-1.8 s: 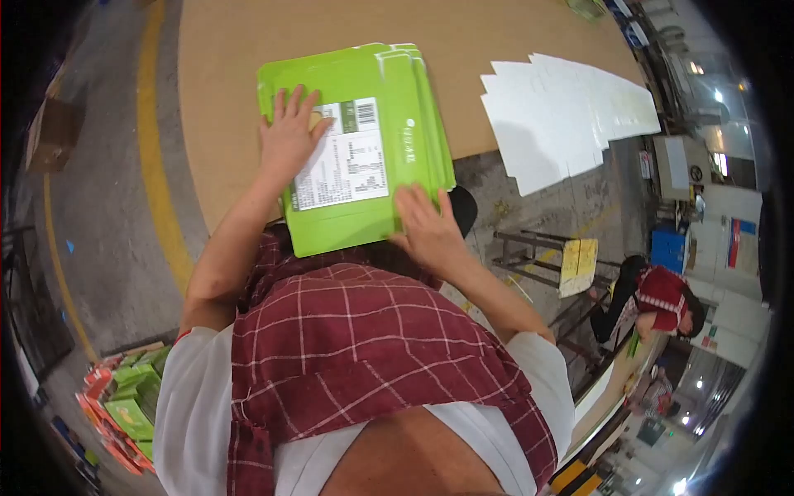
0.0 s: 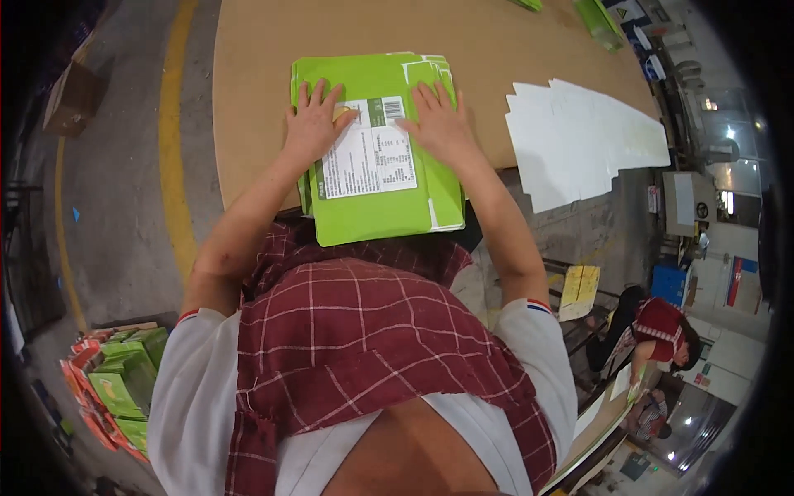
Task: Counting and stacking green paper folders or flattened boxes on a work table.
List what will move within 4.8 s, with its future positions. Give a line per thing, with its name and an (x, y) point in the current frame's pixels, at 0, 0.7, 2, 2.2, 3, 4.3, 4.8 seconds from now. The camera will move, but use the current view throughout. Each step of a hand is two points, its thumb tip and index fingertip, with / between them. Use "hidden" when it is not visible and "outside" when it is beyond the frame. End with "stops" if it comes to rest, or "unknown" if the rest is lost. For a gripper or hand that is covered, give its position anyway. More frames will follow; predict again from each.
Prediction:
green and white flattened box: (548, 151) (545, 149) (380, 148) (372, 151) (371, 149) hidden hidden
green and white flattened box: hidden hidden (546, 149) (546, 149) (519, 135) (378, 142) (364, 142)
green and white flattened box: hidden hidden hidden hidden hidden (567, 155) (549, 145)
right hand: (407, 121)/(418, 93) (515, 170)/(520, 145) (416, 103)/(427, 80) (407, 175)/(422, 139) (574, 170)/(586, 134) (400, 164)/(422, 133) (506, 161)/(536, 144)

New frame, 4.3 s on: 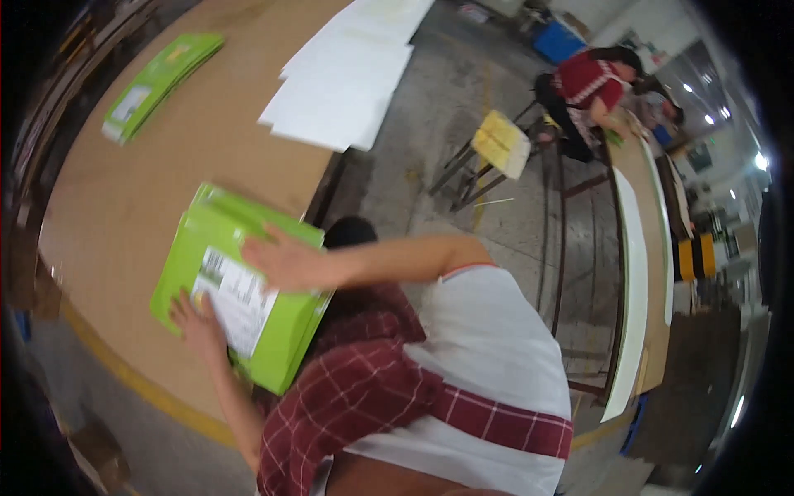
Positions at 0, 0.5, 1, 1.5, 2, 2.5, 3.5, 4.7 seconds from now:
green and white flattened box: (329, 114) (319, 119) (305, 144) (293, 184) (244, 241) (238, 301) stops
green and white flattened box: hidden hidden hidden hidden (297, 131) (297, 131) (297, 131) (303, 160)
left hand: (200, 303)/(175, 300) (195, 306)/(173, 301) (194, 303)/(172, 296) (200, 312)/(177, 308) (203, 297)/(180, 296) (221, 301)/(182, 295) (231, 310)/(193, 303) (218, 317)/(185, 310)
right hand: (263, 293)/(244, 259) (318, 167)/(317, 126) (306, 195)/(288, 187) (292, 217)/(282, 209) (302, 223)/(291, 218) (297, 301)/(282, 290) (223, 273)/(208, 238) (328, 191)/(326, 160)

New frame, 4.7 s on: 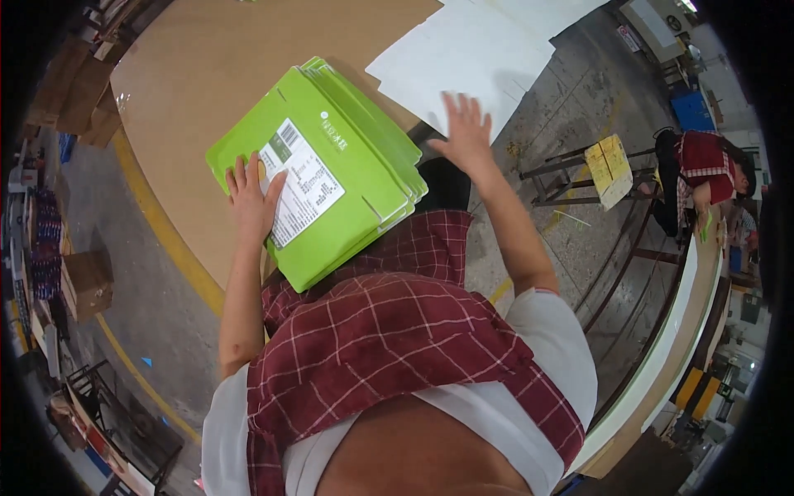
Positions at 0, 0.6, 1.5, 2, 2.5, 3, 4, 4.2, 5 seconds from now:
green and white flattened box: (444, 81) (377, 99) (322, 169) (314, 180) (314, 180) hidden hidden hidden hidden
green and white flattened box: hidden hidden (430, 85) (426, 83) (394, 97) (288, 181) (311, 172) (317, 171) (309, 178)
left hand: (280, 178)/(250, 157) (295, 164)/(262, 146) (292, 170)/(255, 155) (287, 172)/(250, 158) (284, 167)/(247, 155) (216, 172)/(222, 158) (299, 175)/(262, 148) (305, 180)/(270, 153) (305, 182)/(271, 155)
right hand: (451, 122)/(466, 93) (440, 80)/(419, 23) (330, 101)/(322, 80) (429, 146)/(426, 113) (464, 89)/(457, 40) (360, 162)/(349, 145) (369, 177)/(358, 152) (400, 124)/(392, 113) (415, 181)/(405, 147)

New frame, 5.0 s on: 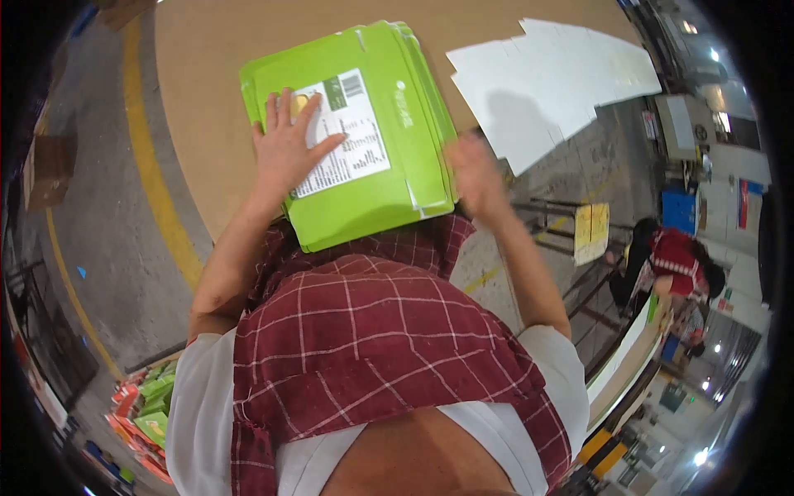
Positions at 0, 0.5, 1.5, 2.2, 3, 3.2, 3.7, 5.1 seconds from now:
green and white flattened box: (511, 105) (515, 109) (364, 140) (359, 139) (359, 139) (359, 139) (359, 139) hidden
green and white flattened box: hidden (507, 119) (507, 119) (507, 119) (487, 118) (498, 116) (521, 90) (363, 137)
left hand: (341, 138)/(316, 96) (339, 133)/(314, 91) (317, 115)/(289, 83) (321, 116)/(299, 90) (308, 117)/(287, 92) (308, 119)/(287, 94) (308, 114)/(288, 90) (325, 117)/(295, 90)
right hand: (447, 181)/(451, 147) (509, 143)/(502, 112) (417, 166)/(404, 156) (400, 71)/(402, 46) (492, 160)/(495, 154) (526, 147)/(532, 142) (503, 136)/(512, 109) (477, 86)/(461, 74)

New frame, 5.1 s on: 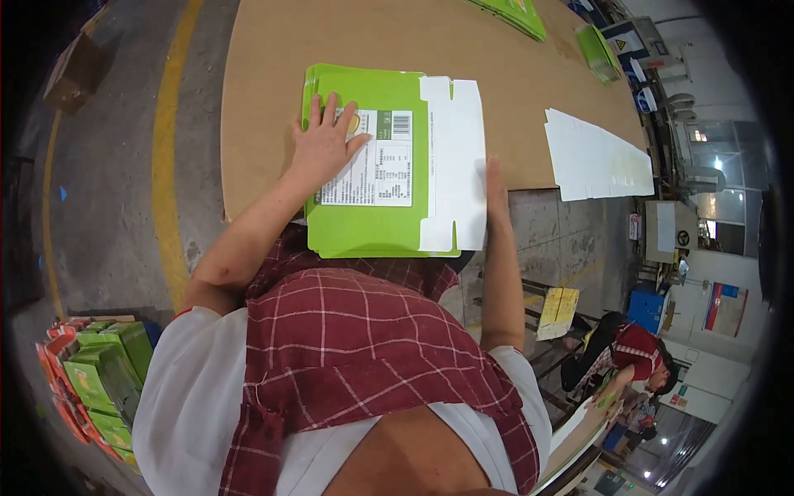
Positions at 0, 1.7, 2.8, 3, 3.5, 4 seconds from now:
green and white flattened box: (395, 164) (369, 161) hidden hidden hidden hidden
green and white flattened box: (581, 159) (549, 164) (391, 158) (396, 161) (379, 162) (379, 163)
left hand: (367, 135)/(349, 102) (339, 131)/(329, 99) (357, 128)/(341, 97) stops
right hand: (505, 148)/(492, 135) (537, 192)/(537, 181) (483, 215)/(468, 208) (501, 156)/(490, 145) (409, 218)/(425, 182) (522, 195)/(529, 176)

